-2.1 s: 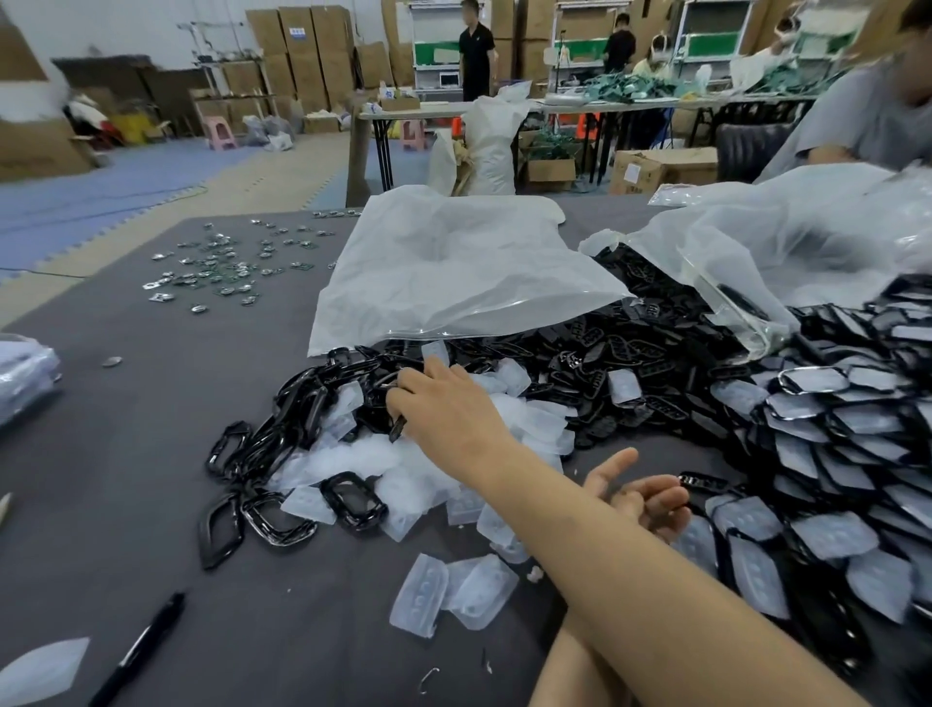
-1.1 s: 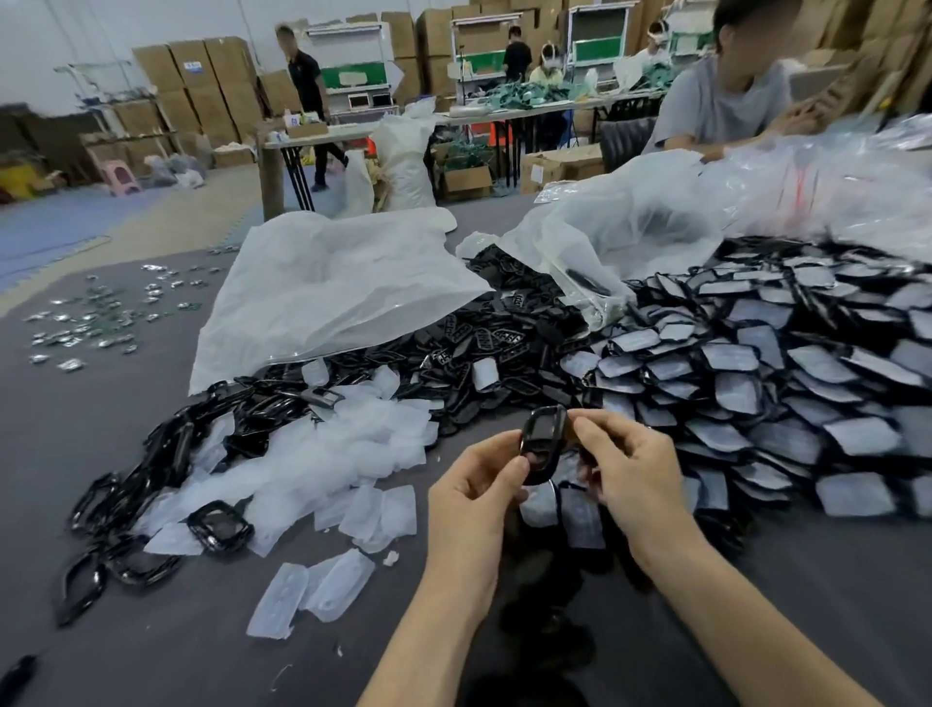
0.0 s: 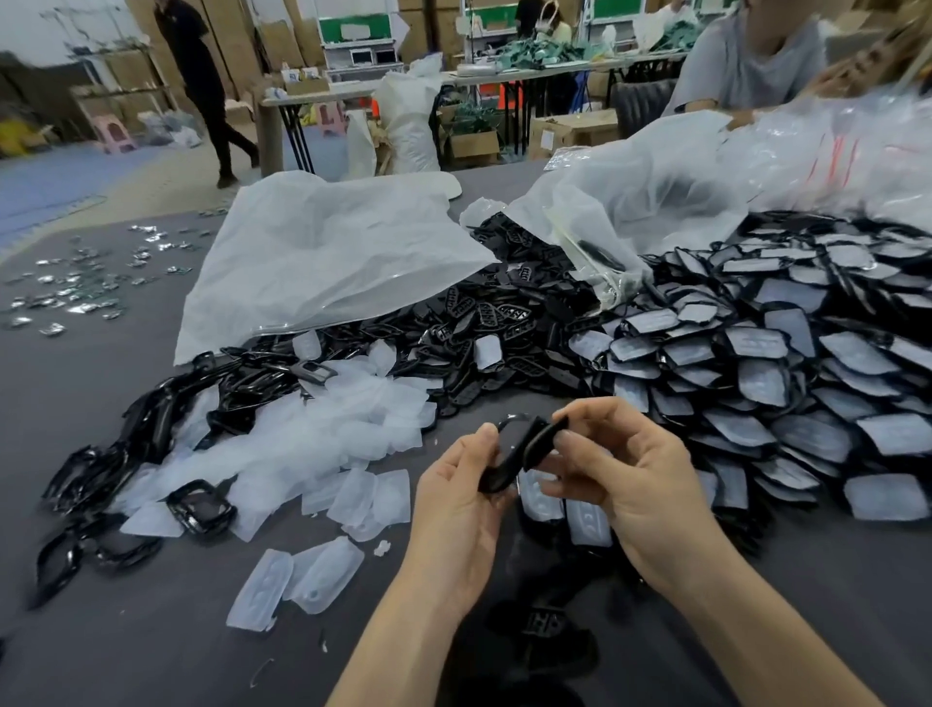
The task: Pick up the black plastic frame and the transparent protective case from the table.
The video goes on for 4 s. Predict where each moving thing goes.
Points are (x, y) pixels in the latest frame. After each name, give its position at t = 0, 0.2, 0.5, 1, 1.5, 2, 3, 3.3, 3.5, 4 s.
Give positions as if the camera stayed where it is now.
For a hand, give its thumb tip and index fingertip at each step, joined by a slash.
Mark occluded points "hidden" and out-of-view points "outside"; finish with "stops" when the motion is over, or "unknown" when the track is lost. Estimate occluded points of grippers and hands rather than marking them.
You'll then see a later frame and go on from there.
black plastic frame: (505, 456) (503, 451) (527, 446) (516, 450) (512, 457) (515, 453) (511, 435) (543, 470) (545, 470) (554, 480)
black button insert: (543, 442) (539, 440) (544, 434) (539, 437) (548, 446) (572, 434) (579, 420) (561, 444) (549, 440) (565, 469)
left hand: (501, 429)/(524, 440) (500, 441)/(508, 435) (537, 452)/(557, 447) (513, 451)/(513, 466) (504, 451)/(527, 440) (520, 457)/(511, 424) (516, 448)/(507, 407) (535, 456)/(576, 466) (530, 445)/(574, 460) (538, 446)/(582, 466)
right hand: (558, 439)/(555, 428) (554, 440)/(555, 432) (544, 448)/(561, 449) (564, 445)/(560, 456) (557, 442)/(565, 423) (582, 428)/(591, 419) (586, 429)/(593, 417) (565, 436)/(557, 423) (565, 435)/(565, 429) (586, 445)/(574, 452)

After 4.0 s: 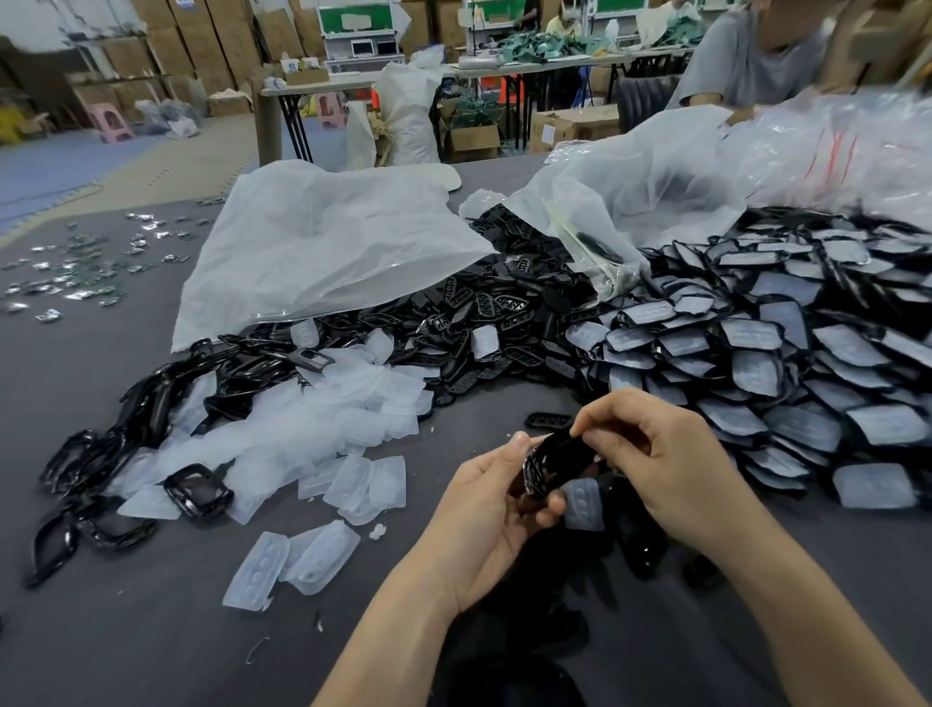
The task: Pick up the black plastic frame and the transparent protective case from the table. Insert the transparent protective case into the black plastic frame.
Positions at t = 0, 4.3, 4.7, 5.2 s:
black plastic frame: (550, 464) (495, 428) (521, 433) (529, 439)
black button insert: (561, 453) (496, 428) hidden hidden
left hand: (534, 430)/(578, 450) (518, 446)/(507, 423) (536, 460)/(526, 431) unknown
right hand: (582, 431)/(571, 436) (530, 425)/(521, 405) (526, 423)/(528, 423) (532, 419)/(543, 419)

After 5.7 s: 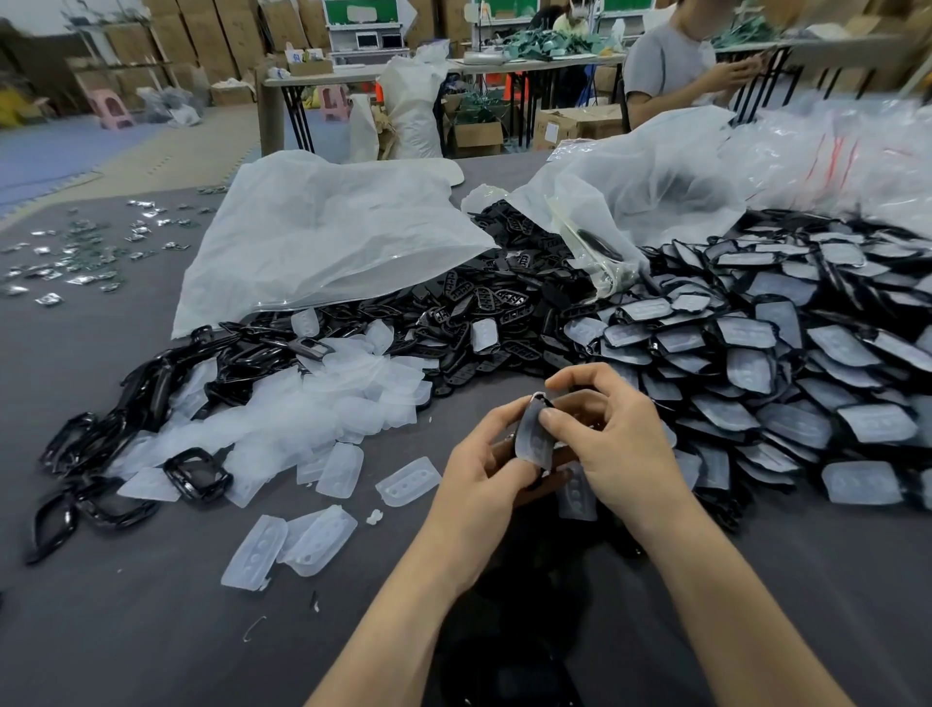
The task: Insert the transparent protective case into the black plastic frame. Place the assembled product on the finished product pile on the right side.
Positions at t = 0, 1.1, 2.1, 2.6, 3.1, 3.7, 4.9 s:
black plastic frame: (534, 433) (534, 442) (520, 423) (532, 428) (530, 450) (521, 442) (670, 376)
transparent protective case: (534, 436) (535, 442) (520, 423) (532, 428) (532, 450) (521, 442) (670, 373)
left hand: (540, 460)/(554, 426) (521, 435)/(543, 443) (524, 434)/(536, 433) unknown
right hand: (541, 412)/(546, 390) (539, 403)/(536, 405) (531, 413)/(522, 394) (543, 394)/(550, 404) (526, 402)/(544, 414) (537, 414)/(532, 394) (669, 384)/(694, 357)

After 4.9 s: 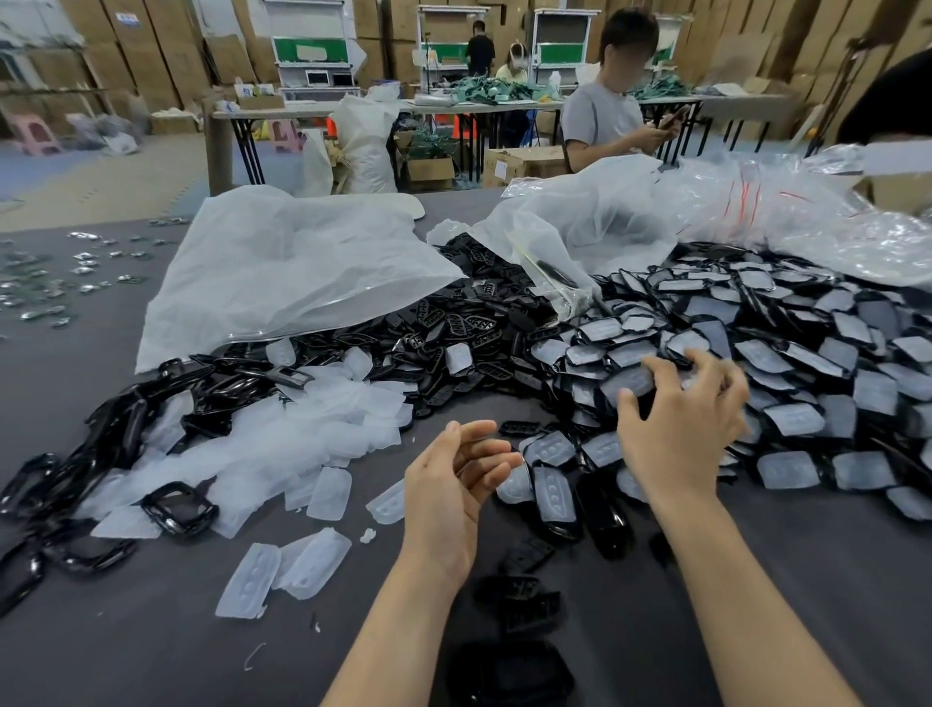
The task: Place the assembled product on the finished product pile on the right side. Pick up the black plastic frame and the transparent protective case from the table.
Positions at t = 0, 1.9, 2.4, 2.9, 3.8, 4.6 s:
black plastic frame: hidden hidden (265, 376) (449, 286) (475, 408) (485, 417)
left hand: (452, 420)/(496, 430) (461, 436)/(474, 425) unknown
right hand: (626, 394)/(645, 370) (392, 335)/(379, 331) (278, 379)/(276, 371) (436, 315)/(434, 319) (534, 406)/(545, 389) (555, 398)/(552, 389)

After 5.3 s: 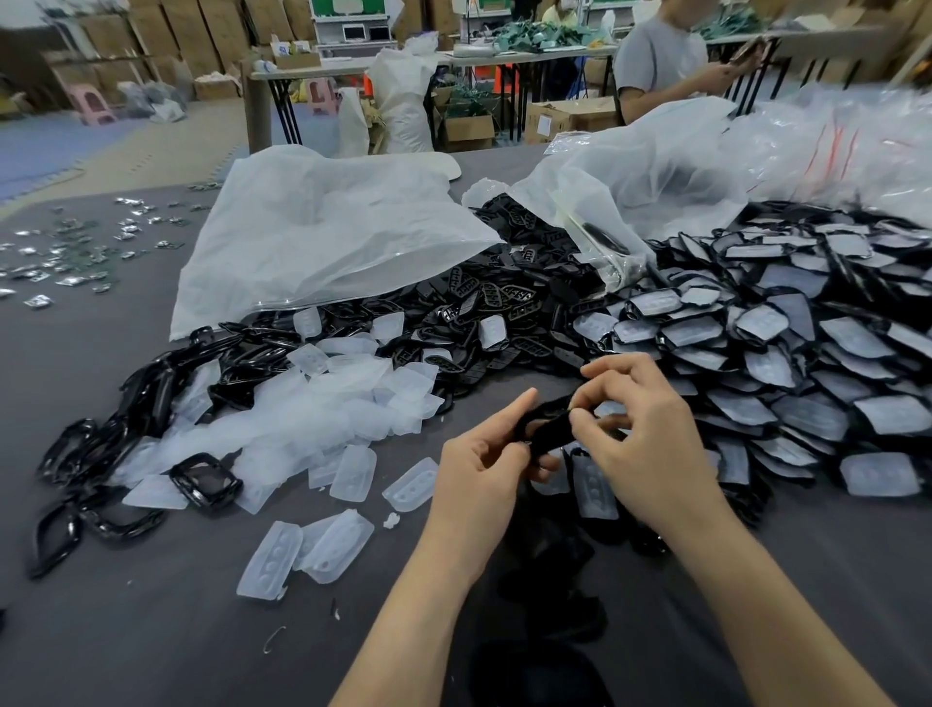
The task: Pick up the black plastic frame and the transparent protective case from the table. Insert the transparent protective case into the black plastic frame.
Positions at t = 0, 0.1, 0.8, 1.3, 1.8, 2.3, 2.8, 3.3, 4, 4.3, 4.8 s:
black plastic frame: (542, 429) (543, 431) (544, 432) (529, 435) (517, 424) (481, 419) (481, 418) (496, 423) (503, 426) (507, 424) (525, 418)
black button insert: (555, 430) (550, 433) (544, 432) (531, 435) (518, 424) (482, 419) (481, 418) (498, 423) (504, 426) (508, 424) (526, 418)
transparent protective case: (387, 327) (387, 327) (387, 327) (387, 327) (387, 327) (387, 327) (442, 259) (606, 371) (611, 406) (637, 422) (573, 424)
left hand: (523, 447)/(541, 386) (525, 447)/(549, 391) (521, 423)/(522, 379) (527, 421)/(541, 401) (514, 418)/(531, 402) (481, 409)/(493, 398) (492, 416)/(505, 403) (489, 414)/(490, 393) (500, 417)/(492, 374) (507, 423)/(492, 374) (525, 421)/(537, 416)
right hand: (570, 410)/(570, 417) (568, 412)/(570, 421) (552, 426)/(559, 410) (540, 428)/(543, 419) (538, 369)/(546, 390) (420, 309)/(403, 304) (447, 270)/(436, 248) (598, 382)/(605, 386) (611, 376)/(616, 400) (605, 389)/(633, 412) (569, 412)/(577, 393)

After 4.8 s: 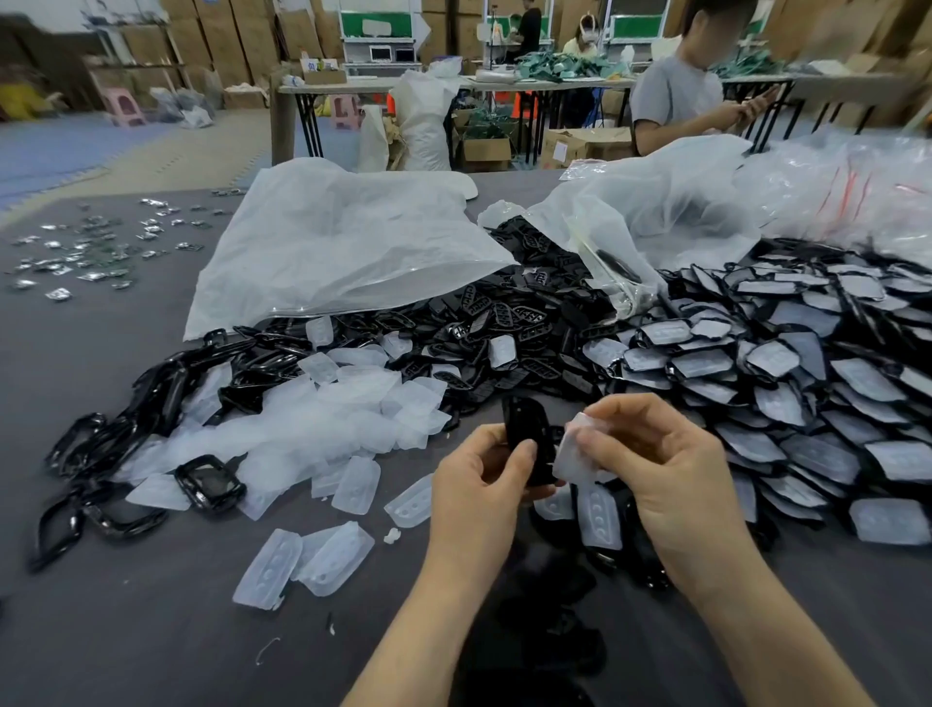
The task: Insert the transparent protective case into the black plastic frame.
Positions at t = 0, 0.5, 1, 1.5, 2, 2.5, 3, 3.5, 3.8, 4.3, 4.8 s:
black plastic frame: (529, 439) (565, 457) (571, 463) (566, 474) (572, 473) (573, 476) (564, 468) (567, 457) (555, 446) (556, 448) (564, 455)
transparent protective case: (578, 449) (567, 460) (571, 463) (569, 475) (575, 474) (576, 478) (566, 470) (569, 459) (557, 446) (558, 449) (567, 456)
left hand: (529, 442)/(542, 437) (580, 455)/(590, 449) (573, 459)/(593, 458) (548, 448)/(582, 462) (556, 460)/(585, 458) (569, 471)/(590, 457) (549, 451)/(577, 461) (577, 475)/(591, 453) (563, 465)/(575, 443) (564, 463)/(581, 446) (557, 457)/(586, 452)
right hand: (574, 436)/(584, 417) (562, 436)/(574, 438) (566, 443)/(577, 416) (567, 446)/(570, 436) (572, 448)/(567, 447) (582, 453)/(568, 445) (566, 429)/(568, 449) (573, 427)/(579, 440) (572, 441)/(561, 420) (568, 456)/(564, 434) (585, 433)/(589, 448)

